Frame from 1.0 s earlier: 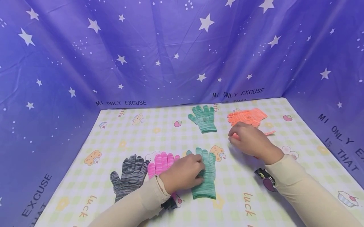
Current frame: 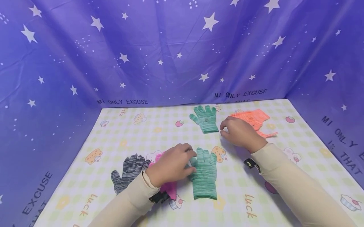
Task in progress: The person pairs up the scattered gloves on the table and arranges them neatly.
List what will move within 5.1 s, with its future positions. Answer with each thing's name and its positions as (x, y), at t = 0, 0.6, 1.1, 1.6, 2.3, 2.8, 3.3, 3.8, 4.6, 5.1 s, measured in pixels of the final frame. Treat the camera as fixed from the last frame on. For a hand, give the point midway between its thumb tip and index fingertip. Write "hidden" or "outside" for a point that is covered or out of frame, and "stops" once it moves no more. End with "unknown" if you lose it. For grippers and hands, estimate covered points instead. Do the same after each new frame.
green knit glove: (206, 120) (206, 120) (203, 120) (202, 120) (202, 120) (202, 120) (201, 121) (203, 121) (208, 121) (215, 128)
left hand: (200, 164) (195, 165) (196, 169) (196, 170) (196, 171) (195, 172) (195, 172) (195, 172) (193, 166) (189, 162)
right hand: (226, 130) (217, 125) (211, 122) (209, 122) (211, 124) (212, 125) (212, 125) (214, 124) (219, 123) (225, 129)

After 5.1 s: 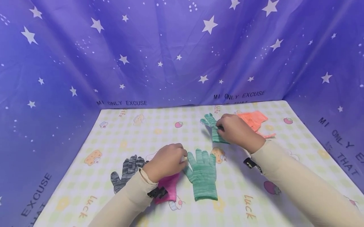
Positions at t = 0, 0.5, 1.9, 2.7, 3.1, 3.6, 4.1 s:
green knit glove: (214, 129) (224, 144) (232, 166) stops
left hand: (189, 163) (190, 164) (192, 168) (197, 176) stops
right hand: (224, 130) (233, 145) (240, 171) (238, 177) stops

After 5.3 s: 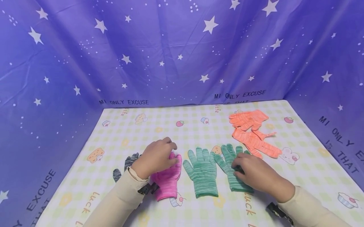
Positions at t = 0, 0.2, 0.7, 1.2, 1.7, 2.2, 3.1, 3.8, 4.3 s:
green knit glove: (233, 167) (233, 167) (233, 168) (232, 166) (231, 167) (230, 166) (215, 158) (202, 169) (200, 170)
left hand: (181, 155) (181, 155) (181, 155) (181, 155) (182, 156) (182, 156) (182, 156) (182, 158) (183, 163)
right hand: (238, 173) (238, 173) (239, 173) (239, 168) (236, 174) (237, 169) (222, 161) (210, 169) (205, 173)

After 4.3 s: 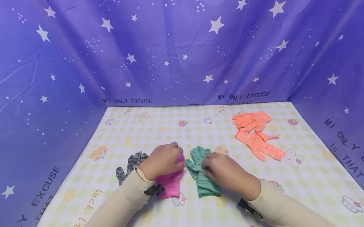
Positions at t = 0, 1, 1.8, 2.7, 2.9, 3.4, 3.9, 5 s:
orange knit glove: (258, 143) (258, 143) (258, 143) (258, 143) (258, 143) (258, 143) (258, 143) (249, 140)
left hand: (186, 163) (193, 167) (191, 169) (192, 172) (192, 172) (192, 172) (197, 168) (212, 158)
right hand: (208, 173) (207, 176) (207, 181) (206, 182) (206, 182) (206, 182) (211, 176) (256, 140)

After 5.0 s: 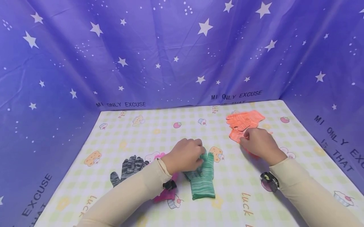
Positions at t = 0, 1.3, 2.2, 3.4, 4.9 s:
orange knit glove: (242, 139) (253, 143) (250, 141) (254, 158) (239, 166)
right hand: (249, 139) (268, 143) (261, 148) (265, 152) (244, 172)

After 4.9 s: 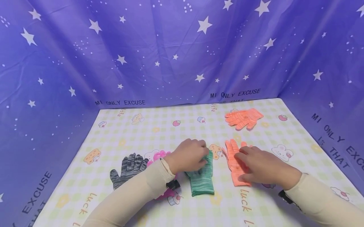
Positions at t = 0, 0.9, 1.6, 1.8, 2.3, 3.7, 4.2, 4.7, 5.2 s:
orange knit glove: (245, 118) (245, 118) (245, 118) (245, 118) (245, 118) (242, 118) (246, 119) (248, 120) (253, 123)
left hand: (211, 160) (229, 175) (229, 175) (229, 176) (229, 177) (210, 161) (210, 163) (233, 170) (233, 173)
right hand: (242, 170) (252, 168) (249, 165) (249, 164) (251, 170) (253, 120) (255, 123) (257, 124) (260, 122)

